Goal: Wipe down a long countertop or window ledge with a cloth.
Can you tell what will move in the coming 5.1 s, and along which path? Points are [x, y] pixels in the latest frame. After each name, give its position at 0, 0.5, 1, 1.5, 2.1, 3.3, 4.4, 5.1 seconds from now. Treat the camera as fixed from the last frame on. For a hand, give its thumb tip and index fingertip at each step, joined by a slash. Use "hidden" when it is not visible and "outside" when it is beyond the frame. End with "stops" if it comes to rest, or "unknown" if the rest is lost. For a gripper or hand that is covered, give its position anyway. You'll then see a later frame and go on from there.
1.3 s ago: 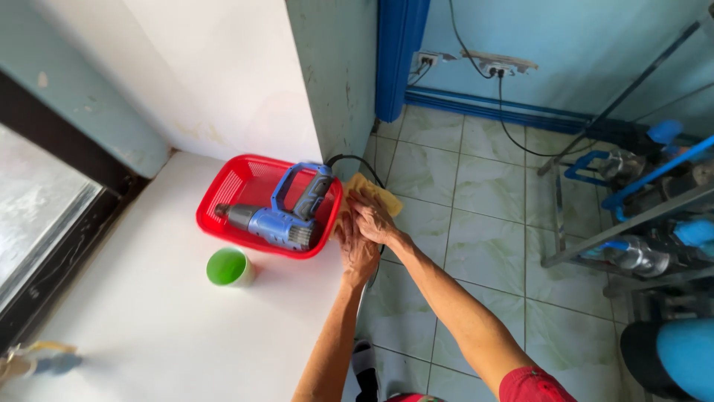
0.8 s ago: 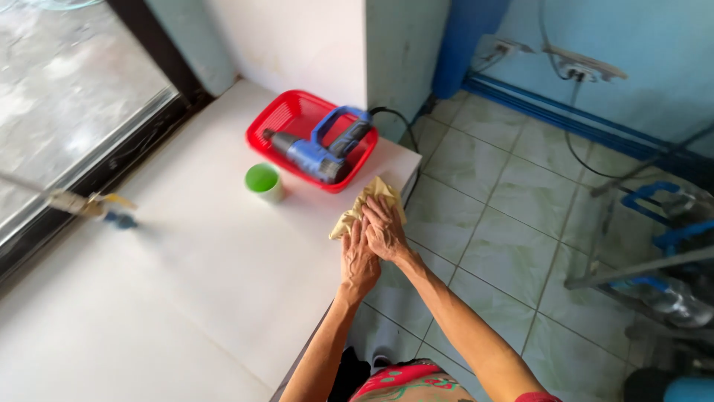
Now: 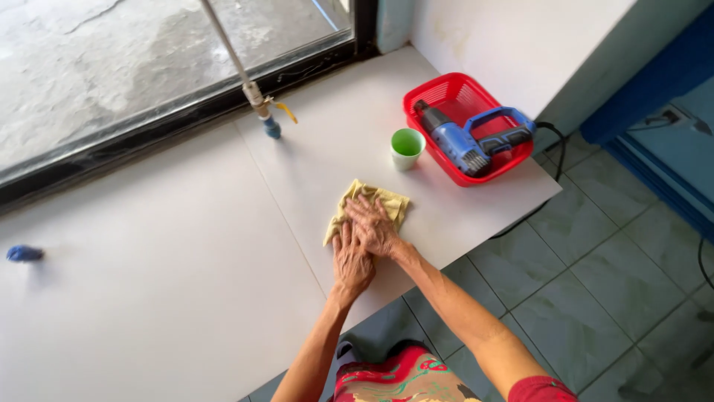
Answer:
yellow cleaning cloth: [364, 210] [349, 198] [324, 241] [281, 210] [309, 286] [121, 378] [132, 379] outside
left hand: [368, 252]/[362, 224] [358, 240]/[345, 215] [351, 280]/[326, 262] [308, 237]/[282, 225] [349, 322]/[320, 315] [171, 390]/[150, 389] [183, 390]/[164, 399] outside
right hand: [355, 225]/[345, 206] [346, 216]/[334, 198] [326, 263]/[306, 251] [279, 223]/[260, 215] [320, 314]/[295, 308] outside outside outside

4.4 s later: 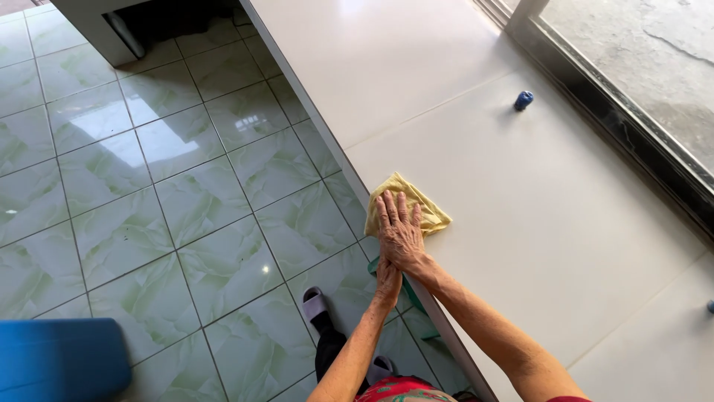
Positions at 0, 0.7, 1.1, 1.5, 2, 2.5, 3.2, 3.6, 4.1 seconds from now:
yellow cleaning cloth: [404, 208] [341, 127] [330, 107] [309, 74] [266, 22] outside outside outside outside
left hand: [398, 249]/[385, 231] [337, 161]/[331, 152] [325, 137]/[319, 128] [304, 101]/[297, 96] [258, 46]/[260, 51] [234, 28]/[243, 34] [226, 8]/[234, 13] outside/[220, 0] outside
right hand: [382, 230]/[381, 199] [322, 147]/[320, 115] [313, 128]/[312, 96] [293, 95]/[293, 63] [252, 42]/[247, 8] [227, 15]/outside [225, 8]/outside outside outside

